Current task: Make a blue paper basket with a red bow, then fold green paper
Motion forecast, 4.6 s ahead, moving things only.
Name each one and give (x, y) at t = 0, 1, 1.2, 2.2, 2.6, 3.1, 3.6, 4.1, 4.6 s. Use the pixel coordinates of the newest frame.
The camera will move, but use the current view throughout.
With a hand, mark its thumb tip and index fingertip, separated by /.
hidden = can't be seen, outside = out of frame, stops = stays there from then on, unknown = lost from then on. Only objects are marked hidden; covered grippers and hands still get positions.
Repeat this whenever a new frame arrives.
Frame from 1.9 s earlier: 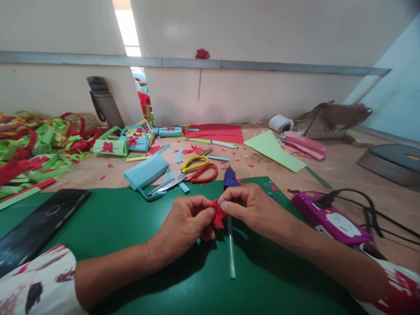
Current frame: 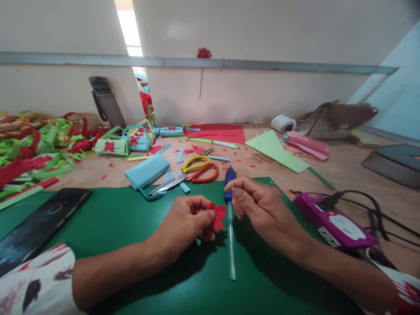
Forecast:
red paper bow: (218, 216) (218, 218) (219, 217) (219, 217) (219, 218) (221, 214) (220, 212) (221, 201) (213, 205)
left hand: (225, 212)/(216, 218) (226, 216)/(217, 221) (228, 221)/(220, 220) (227, 213)/(218, 219) (227, 214)/(216, 219) (214, 195)/(212, 203) (205, 184)/(204, 207) (208, 180)/(197, 207) (218, 195)/(212, 208)
right hand: (231, 189)/(227, 198) (225, 215)/(222, 218) (224, 214)/(222, 217) (222, 211)/(226, 218) (220, 208)/(224, 219) (224, 204)/(230, 214) (224, 203)/(231, 213) (224, 190)/(230, 205) (213, 195)/(217, 206)

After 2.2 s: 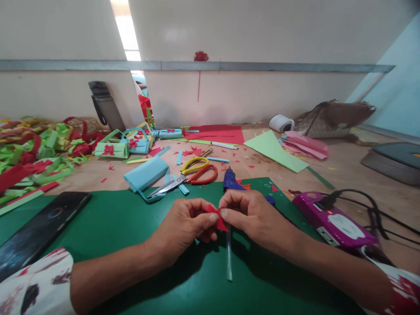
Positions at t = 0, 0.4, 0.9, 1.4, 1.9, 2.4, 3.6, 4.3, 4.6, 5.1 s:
red paper bow: (217, 218) (217, 219) (219, 216) (218, 213) (218, 203) (211, 207) (211, 206) (215, 214) (216, 215) (213, 211)
left hand: (225, 214)/(216, 220) (225, 215)/(214, 220) (212, 196)/(211, 204) (202, 185)/(202, 208) (206, 181)/(195, 209) (216, 196)/(210, 210) (213, 203)/(206, 208) (222, 210)/(214, 217) (220, 210)/(214, 217) (218, 206)/(210, 214)
right hand: (220, 213)/(224, 220) (217, 210)/(222, 221) (222, 205)/(228, 215) (222, 204)/(229, 214) (222, 191)/(227, 206) (210, 196)/(215, 207) (223, 195)/(230, 212) (217, 204)/(220, 215) (218, 202)/(221, 215) (229, 193)/(241, 216)

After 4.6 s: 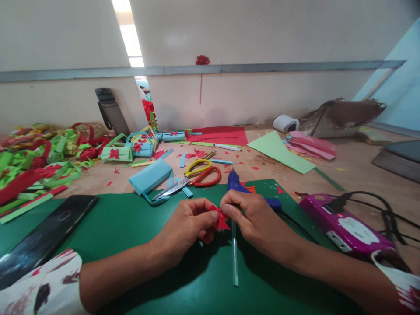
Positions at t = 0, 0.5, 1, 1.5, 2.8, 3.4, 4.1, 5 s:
red paper bow: (220, 219) (217, 214) (216, 217) (216, 215) (202, 186) (205, 190) (209, 195) (212, 204)
left hand: (225, 214)/(218, 220) (222, 209)/(215, 217) (223, 212)/(216, 221) (220, 210)/(213, 220) (205, 183)/(202, 193) (207, 187)/(204, 195) (211, 190)/(209, 200) (215, 198)/(211, 202)
right hand: (222, 205)/(226, 218) (233, 196)/(246, 219) (222, 209)/(220, 223) (231, 198)/(233, 213) (229, 172)/(227, 179) (219, 184)/(215, 182) (220, 185)/(220, 194) (218, 196)/(219, 205)

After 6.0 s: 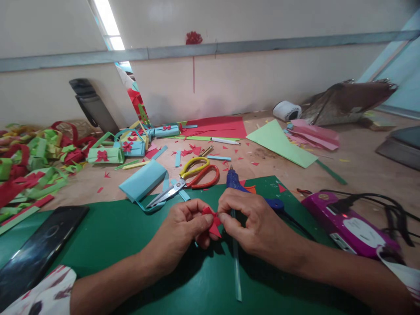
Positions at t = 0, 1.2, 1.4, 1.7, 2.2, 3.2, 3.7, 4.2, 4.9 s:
red paper bow: (212, 221) (212, 222) (212, 217) (213, 219) (214, 214) (215, 208) (211, 221) (209, 208) (209, 232)
blue paper basket: (143, 180) (143, 180) (143, 180) (143, 180) (143, 180) (143, 180) (143, 180) (151, 173) (138, 180)
left hand: (217, 215)/(212, 219) (214, 212)/(209, 219) (214, 210)/(208, 217) (217, 213)/(210, 220) (204, 198)/(206, 207) (198, 196)/(198, 209) (160, 185)/(154, 155) (153, 181)/(155, 153) (159, 193)/(158, 189)
right hand: (225, 213)/(227, 225) (223, 192)/(239, 213) (219, 198)/(214, 196) (211, 215)/(216, 223) (216, 210)/(225, 218) (218, 205)/(226, 215) (214, 216)/(220, 230) (210, 205)/(210, 215) (216, 211)/(201, 212)

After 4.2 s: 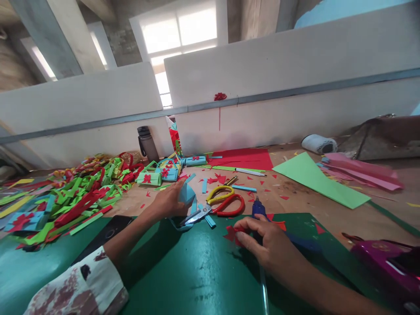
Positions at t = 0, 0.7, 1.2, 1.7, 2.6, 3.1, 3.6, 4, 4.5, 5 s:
red paper bow: (234, 234) (233, 261) stops
blue paper basket: (186, 195) (181, 198) (171, 203) (171, 202) (189, 220) (232, 225) (231, 228) (228, 228) (232, 236) (232, 229)
scissors with yellow and orange handles: (211, 207) (211, 207) (209, 208) (210, 207) (219, 198) stops
left hand: (183, 204)/(186, 180) (188, 215)/(187, 211) (180, 230)/(182, 233) (179, 227)/(183, 232) (176, 190)/(171, 195) (195, 190)/(201, 191) (220, 215)/(222, 212) (216, 214)/(219, 209) (223, 226)/(222, 216) (218, 217)/(204, 207)
right hand: (234, 231)/(235, 242) (240, 239)/(226, 239) (218, 207)/(216, 211) (212, 216)/(214, 210) (216, 215)/(210, 182) (233, 217)/(229, 212) (236, 217)/(229, 210) (245, 216)/(233, 198) (241, 225)/(236, 212) (247, 224)/(238, 207)

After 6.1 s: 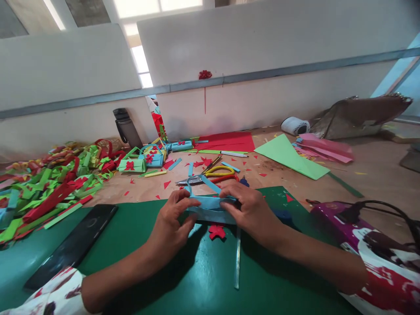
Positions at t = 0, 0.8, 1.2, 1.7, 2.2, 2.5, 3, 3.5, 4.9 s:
blue paper basket: (211, 210) (210, 209) (210, 210) (208, 211) (203, 214) (202, 226) (203, 212) (200, 199) (205, 218)
left hand: (193, 214)/(200, 206) (196, 207)/(201, 212) (196, 208)/(199, 214) (192, 198)/(193, 192) (197, 189)/(216, 225) (197, 211)/(220, 227) (204, 202)/(217, 204) (202, 189)/(208, 189) (205, 206)/(222, 216)
right hand: (223, 201)/(221, 202) (221, 203)/(215, 201) (220, 208)/(216, 207) (223, 204)/(215, 205) (222, 202)/(214, 204) (220, 207)/(206, 211) (220, 199)/(210, 186) (211, 219)/(207, 184) (221, 211)/(215, 187)

